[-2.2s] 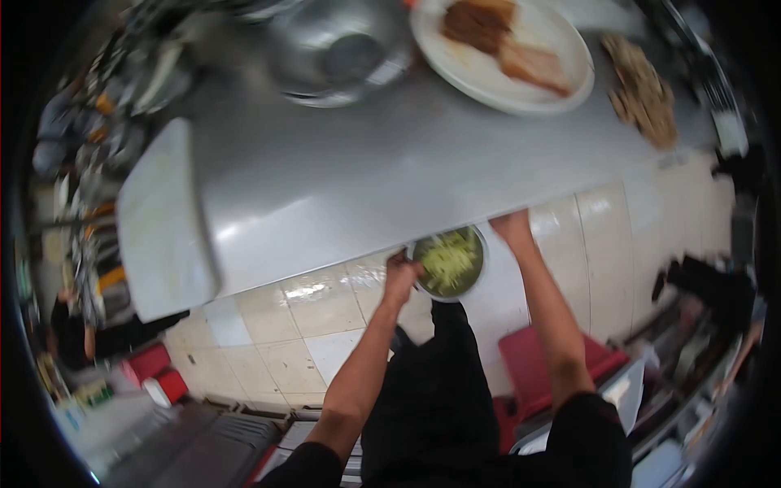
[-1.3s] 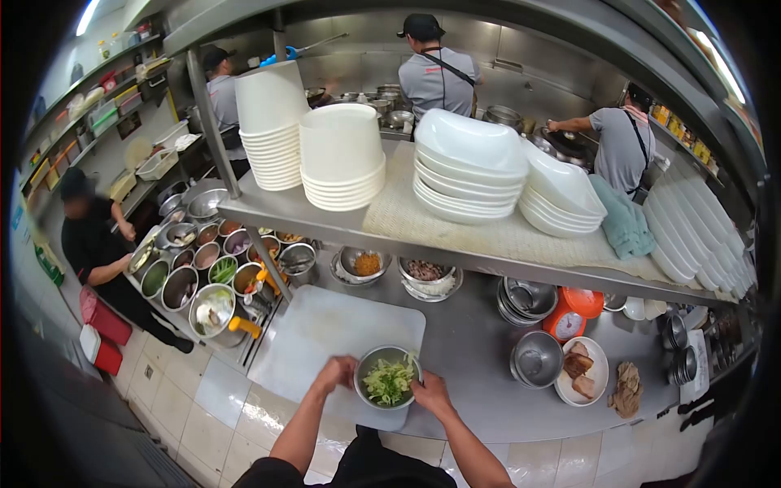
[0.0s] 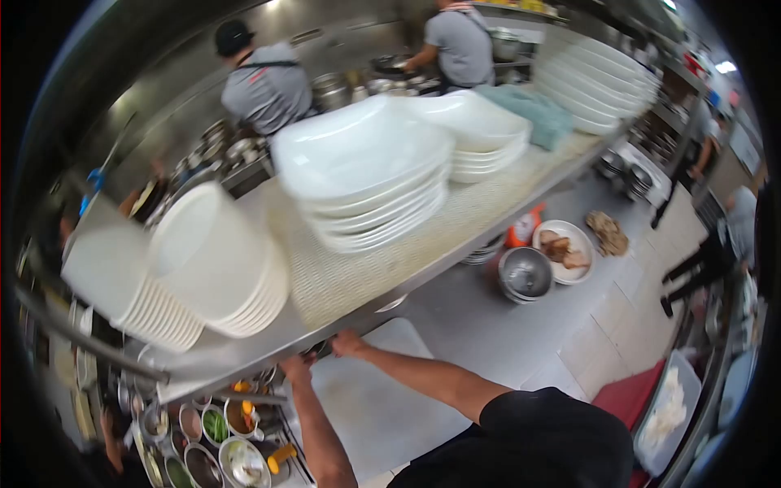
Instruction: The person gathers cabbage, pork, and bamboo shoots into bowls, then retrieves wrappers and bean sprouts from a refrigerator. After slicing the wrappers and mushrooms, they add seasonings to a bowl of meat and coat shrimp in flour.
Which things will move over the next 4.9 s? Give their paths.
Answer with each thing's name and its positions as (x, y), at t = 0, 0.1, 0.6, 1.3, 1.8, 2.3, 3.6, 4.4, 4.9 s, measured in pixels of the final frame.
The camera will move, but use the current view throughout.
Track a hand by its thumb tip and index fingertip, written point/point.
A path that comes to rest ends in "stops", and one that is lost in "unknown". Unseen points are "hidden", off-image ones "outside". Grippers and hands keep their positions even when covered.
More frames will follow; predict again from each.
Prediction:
left hand: (290, 341)/(294, 341) (289, 344)/(293, 343) (393, 356)/(393, 357) (620, 311)/(614, 311) (564, 386)/(554, 390) (497, 423)/(489, 424) unknown
right hand: (330, 339)/(328, 340) (346, 347)/(340, 341) (552, 349)/(551, 355) (604, 236)/(606, 220) (598, 229)/(600, 224) (583, 273)/(582, 255) (537, 392)/(546, 390) (491, 427)/(494, 425) (367, 453)/(370, 448)

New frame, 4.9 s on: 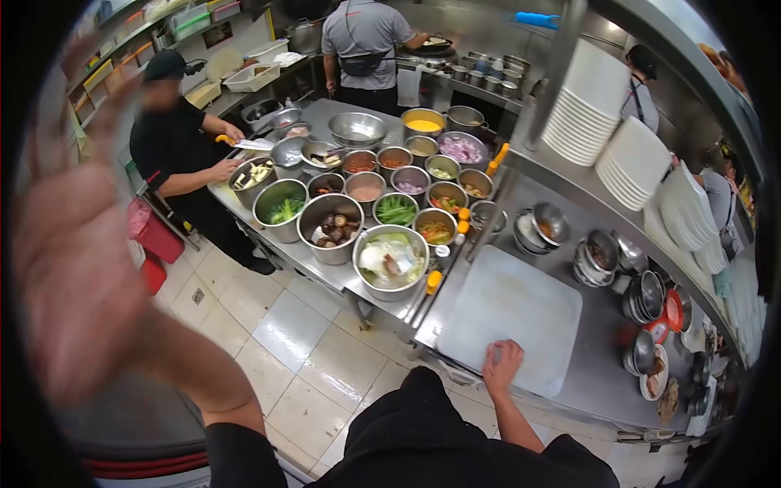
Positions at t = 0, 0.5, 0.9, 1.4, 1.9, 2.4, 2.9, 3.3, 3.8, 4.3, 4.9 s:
steel bowl of red minced meat: (287, 120) (287, 120) (287, 120) (284, 115) (273, 95) (353, 127) (556, 235) hidden hidden hidden hidden
steel bowl with pork belly slab: (297, 132) (297, 132) (297, 132) (295, 132) (301, 109) (433, 216) (625, 262) hidden hidden hidden hidden
stacked bowls with orange minced ingredient: (544, 227) (544, 227) (544, 227) (544, 227) (544, 227) (544, 227) (544, 227) (544, 227) (544, 227) (544, 227) (529, 249)
stacked bowls with diced meat: (598, 256) (598, 256) (598, 256) (598, 256) (598, 256) (598, 256) (598, 256) (598, 256) (598, 256) (598, 256) (586, 273)
right hand: (491, 345)/(497, 343) (495, 314)/(495, 320) (345, 139)/(352, 129) (304, 129)/(315, 129) (314, 113)/(313, 118) (459, 232)/(458, 245) (628, 278)/(622, 279) (644, 232)/(639, 230) (618, 242)/(623, 241) (607, 263)/(613, 258) (606, 280)/(594, 282)

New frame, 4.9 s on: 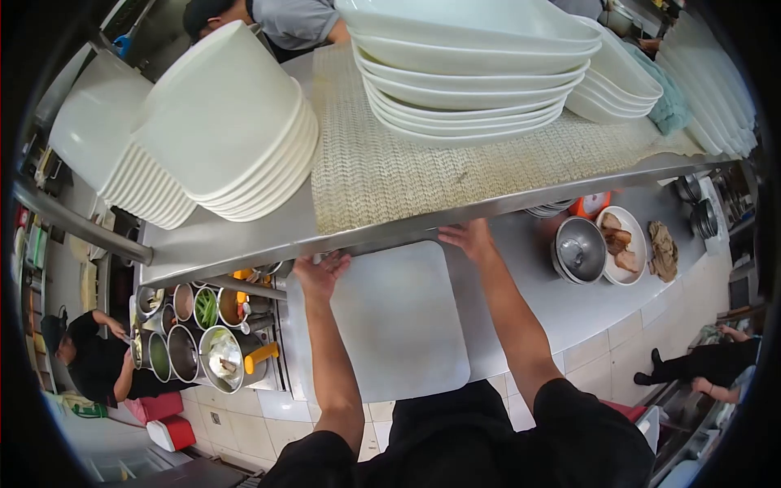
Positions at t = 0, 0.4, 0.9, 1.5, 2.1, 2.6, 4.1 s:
stacked bowls with orange minced ingredient: (320, 257) (322, 250) (375, 248) (655, 263) (661, 190) stops
stacked bowls with diced meat: (426, 221) (427, 227) (526, 272) (687, 278) (678, 202) stops
left hand: (311, 244)/(322, 241) (304, 229)/(314, 224) (337, 273)/(343, 256) (629, 274)/(624, 267) (648, 207)/(644, 206) (658, 149)/(654, 141) (720, 236)/(717, 230)
right hand: (463, 199)/(454, 204) (442, 208)/(437, 207) (557, 283)/(545, 273) (687, 294)/(681, 290) (682, 223)/(676, 220) (684, 151)/(683, 151) (718, 223)/(721, 219)

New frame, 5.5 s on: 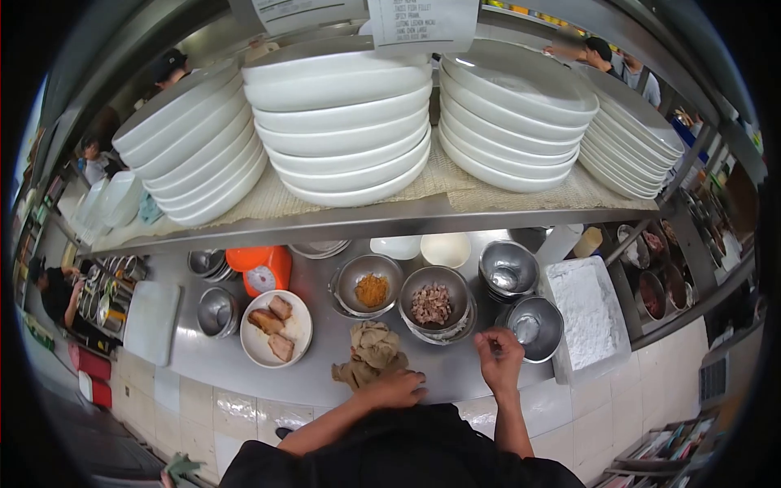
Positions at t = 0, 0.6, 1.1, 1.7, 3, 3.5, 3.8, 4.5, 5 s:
empty steel bowl: (206, 261) (206, 261) (206, 261) (206, 261) (209, 252) (186, 255) (154, 321) (144, 431) outside
left hand: (424, 389)/(421, 380) (431, 395)/(424, 387) (432, 397)/(425, 387) (422, 398)/(417, 389) (231, 450)/(232, 451) (156, 347)/(167, 346) (145, 324)/(169, 320) (155, 447)/(157, 445) outside
right hand: (478, 336)/(484, 334) (459, 345)/(463, 339) unknown

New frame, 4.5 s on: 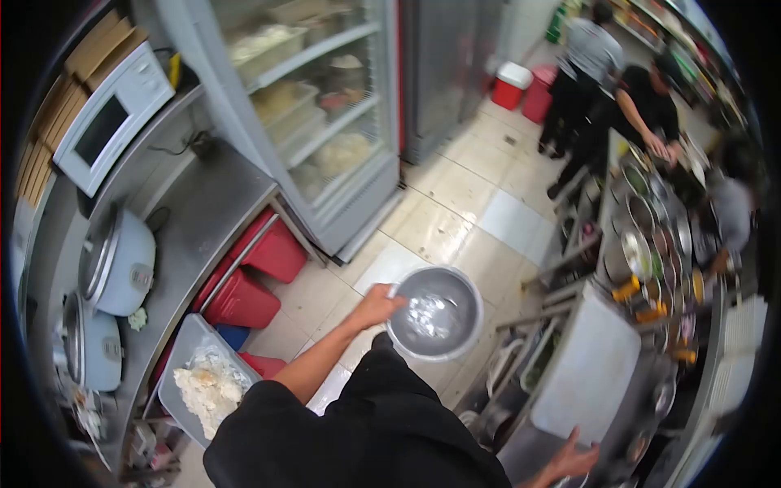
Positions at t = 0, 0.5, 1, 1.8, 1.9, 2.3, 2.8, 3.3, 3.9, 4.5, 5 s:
empty steel bowl: (433, 314) (279, 263) (275, 285) (351, 148) (356, 133) (353, 118) (361, 110) (369, 110) (382, 121) (457, 178) (552, 248)
glass refrigerator door: (311, 104) (311, 104) (290, 57) (434, 2) (491, 31) stops
white basket of bean sprouts: hidden (299, 4) (299, 4) (299, 4) (299, 4) outside (273, 12) (274, 12) (274, 12) hidden hidden
plastic pack of wrappers: hidden hidden hidden hidden (316, 16) (316, 16) (316, 16) (315, 11) outside (569, 133) (601, 339)
left hand: (407, 300)/(410, 299) (272, 289)/(270, 291) (274, 312)/(272, 314) (333, 162)/(331, 163) (339, 149)/(337, 150) (338, 132)/(335, 134) (346, 121)/(345, 121) (353, 119)/(352, 120) (365, 124)/(364, 122) (443, 160)/(447, 159) (553, 221)/(556, 224)
right hand: (576, 419)/(593, 428) (224, 67)/(210, 58) (219, 86)/(233, 69) (355, 0)/outside (319, 3)/outside (289, 8)/outside outside (308, 12)/(312, 13) outside (579, 133)/(585, 139) (630, 339)/(618, 343)

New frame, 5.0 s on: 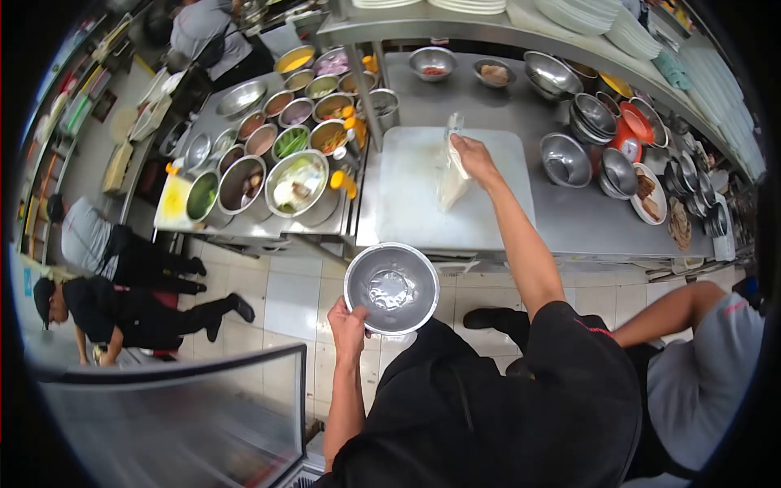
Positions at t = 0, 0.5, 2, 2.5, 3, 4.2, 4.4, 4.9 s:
empty steel bowl: (392, 288) (419, 196) (398, 217) (400, 217) (408, 247) (407, 428) (397, 467) outside
plastic pack of wrappers: (454, 168) (472, 127) (431, 164) (448, 169) (510, 143) hidden hidden hidden
left hand: (364, 305)/(363, 299) (391, 202)/(391, 199) (307, 207)/(300, 214) (381, 214)/(376, 228) (414, 281)/(416, 280) (435, 440)/(429, 447) (427, 476)/(423, 475) outside
right hand: (451, 132)/(452, 144) (477, 71)/(486, 75) (439, 170)/(466, 147) (463, 173)/(478, 161) (465, 137)/(457, 117) outside outside unknown

